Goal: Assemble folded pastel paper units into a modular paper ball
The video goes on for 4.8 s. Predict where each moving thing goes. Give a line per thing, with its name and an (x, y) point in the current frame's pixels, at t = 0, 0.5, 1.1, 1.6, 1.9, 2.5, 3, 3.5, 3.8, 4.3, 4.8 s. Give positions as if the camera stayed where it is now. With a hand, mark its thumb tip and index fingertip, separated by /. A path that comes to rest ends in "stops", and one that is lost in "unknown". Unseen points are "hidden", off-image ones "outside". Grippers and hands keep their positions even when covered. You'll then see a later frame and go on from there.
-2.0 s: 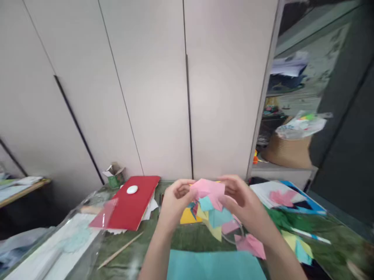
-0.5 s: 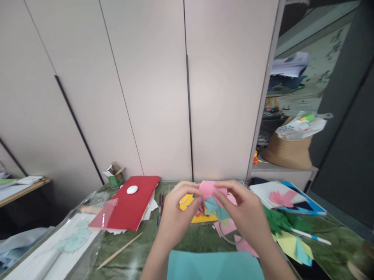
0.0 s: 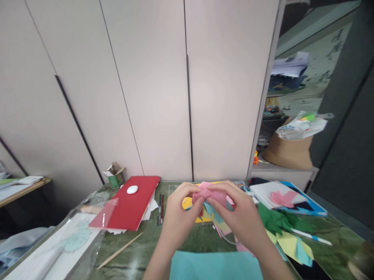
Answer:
pastel modular origami assembly: (212, 202) (212, 204) (211, 202) (211, 200) (211, 194) (206, 196) (204, 205) (204, 207) stops
left hand: (202, 197)/(206, 197) (203, 197)/(208, 197) (200, 195)/(203, 189) (204, 198)/(209, 189) (183, 187)/(180, 174) (193, 190)/(193, 175) (199, 190)/(197, 186) (193, 190)/(192, 185) (192, 192)/(193, 189) (193, 190)/(193, 187) (196, 193)/(196, 187)
right hand: (210, 197)/(206, 190) (211, 196)/(208, 198) (216, 200)/(208, 202) (213, 196)/(209, 185) (218, 188)/(225, 192) (215, 188)/(219, 182) (218, 191)/(217, 183) (219, 196)/(210, 202) (217, 196)/(208, 192) (216, 196)/(209, 198) (212, 194)/(209, 193)

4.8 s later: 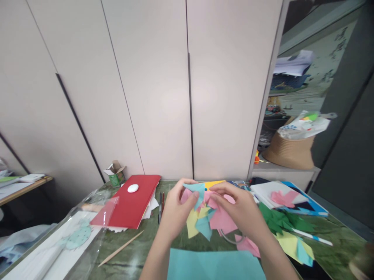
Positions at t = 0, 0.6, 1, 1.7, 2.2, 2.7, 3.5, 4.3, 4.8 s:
pastel modular origami assembly: (205, 208) (204, 208) (202, 209) (203, 211) (200, 217) (202, 215) (202, 209) (206, 207) (210, 214)
left hand: (197, 192)/(197, 186) (196, 191)/(197, 185) (197, 193)/(200, 186) (197, 196)/(201, 197) (192, 206)/(201, 204) (192, 199)/(197, 196) (194, 200)/(199, 193) (200, 208)/(199, 208) (196, 221)/(203, 223)
right hand: (212, 193)/(210, 192) (211, 197)/(205, 200) (210, 197)/(206, 201) (222, 205)/(214, 207) (227, 218)/(212, 215) (219, 207)/(213, 205) (220, 204)/(209, 207) (218, 220)/(208, 222) (226, 229)/(212, 240)

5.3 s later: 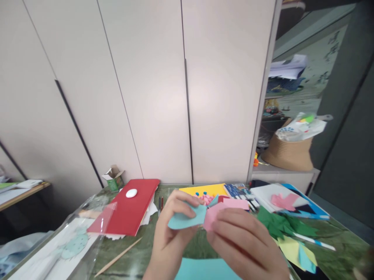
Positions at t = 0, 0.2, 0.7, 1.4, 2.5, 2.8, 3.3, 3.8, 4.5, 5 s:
pastel modular origami assembly: (205, 215) (201, 213) (197, 218) (198, 222) (206, 229) stops
left hand: (193, 219)/(195, 219) (192, 211)/(194, 214) (193, 204)/(193, 206) (193, 199)/(191, 209) (198, 205)/(197, 209) (199, 203)/(197, 209) (199, 203)/(198, 208) (199, 202)/(196, 208) (200, 206)/(199, 211) (196, 205)/(195, 208)
right hand: (223, 236)/(211, 242) (217, 229)/(205, 230) (212, 220)/(201, 224) (207, 206)/(203, 209) (216, 209)/(212, 210) (215, 206)/(213, 205) (214, 205)/(212, 204) (214, 206)/(214, 205) (215, 210)/(214, 213) (220, 208)/(219, 208)

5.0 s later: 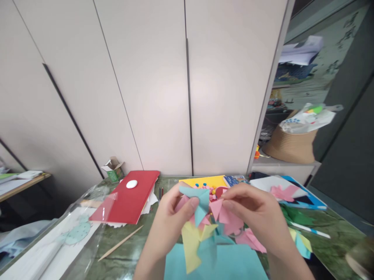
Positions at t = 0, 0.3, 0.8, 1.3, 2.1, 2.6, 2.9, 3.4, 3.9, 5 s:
pastel modular origami assembly: (206, 222) (205, 221) (204, 215) (204, 213) (200, 207) (201, 206) (199, 205) (200, 204) (204, 212) (205, 210)
left hand: (198, 198)/(197, 200) (197, 196)/(196, 199) (190, 190)/(189, 194) (190, 188)/(187, 194) (184, 181)/(182, 181) (184, 182)/(182, 184) (183, 181)/(183, 182) (184, 181)/(185, 183) (193, 189)/(191, 193) (193, 187)/(194, 188)
right hand: (223, 201)/(222, 200) (225, 202)/(224, 202) (220, 208)/(213, 194) (217, 204)/(210, 192) (220, 200)/(211, 180) (218, 199)/(212, 201) (217, 198)/(210, 197) (216, 197)/(212, 181) (214, 198)/(212, 203) (213, 198)/(210, 204)

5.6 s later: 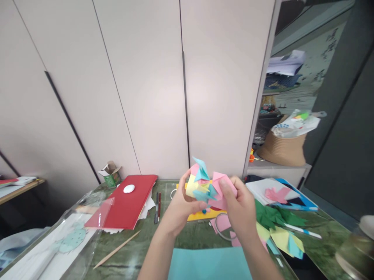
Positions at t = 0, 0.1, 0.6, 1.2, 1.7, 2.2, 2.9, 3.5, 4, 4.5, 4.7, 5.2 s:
left hand: (210, 205)/(194, 170) (208, 198)/(188, 168) (207, 193)/(179, 167) (204, 191)/(181, 170) (205, 192)/(183, 170) (206, 195)/(189, 172) (210, 199)/(194, 174) (207, 194)/(195, 176) (203, 192)/(197, 179) (201, 193)/(197, 183) (205, 194)/(198, 183) (201, 192)/(193, 180)
right hand: (222, 180)/(228, 197) (221, 181)/(226, 197) (214, 185)/(213, 192) (212, 184)/(210, 185) (216, 192)/(209, 185) (219, 187)/(215, 186) (217, 188)/(213, 186) (214, 189)/(212, 189) (215, 187)/(219, 199) (216, 185)/(216, 196) (216, 186)/(217, 198) (213, 185)/(211, 190)

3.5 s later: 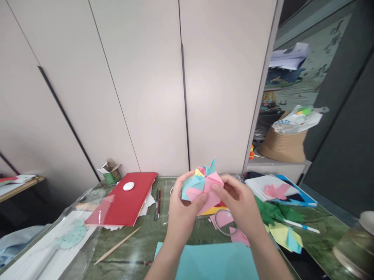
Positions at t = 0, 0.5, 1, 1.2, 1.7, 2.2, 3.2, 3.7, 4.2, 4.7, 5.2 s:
pastel modular origami assembly: (203, 188) (204, 190) (204, 188) (205, 188) (200, 184) (197, 187) (210, 200) (209, 198) (207, 194) (206, 192) (204, 191)
left hand: (206, 191)/(194, 174) (202, 189)/(196, 176) (200, 190)/(196, 180) (204, 191)/(198, 181) (201, 190)/(192, 177) (186, 181)/(176, 164) (192, 184)/(195, 177) (202, 190)/(202, 193) (197, 184)/(195, 186) (198, 184)/(196, 186) (197, 182)/(201, 178)
right hand: (213, 186)/(212, 186) (214, 184)/(218, 196) (215, 182)/(216, 194) (215, 183)/(217, 195) (212, 183)/(211, 187) (213, 186)/(213, 192) (211, 185)/(206, 183) (212, 183)/(207, 179) (214, 178)/(212, 176) (211, 178)/(207, 177) (209, 183)/(208, 185)

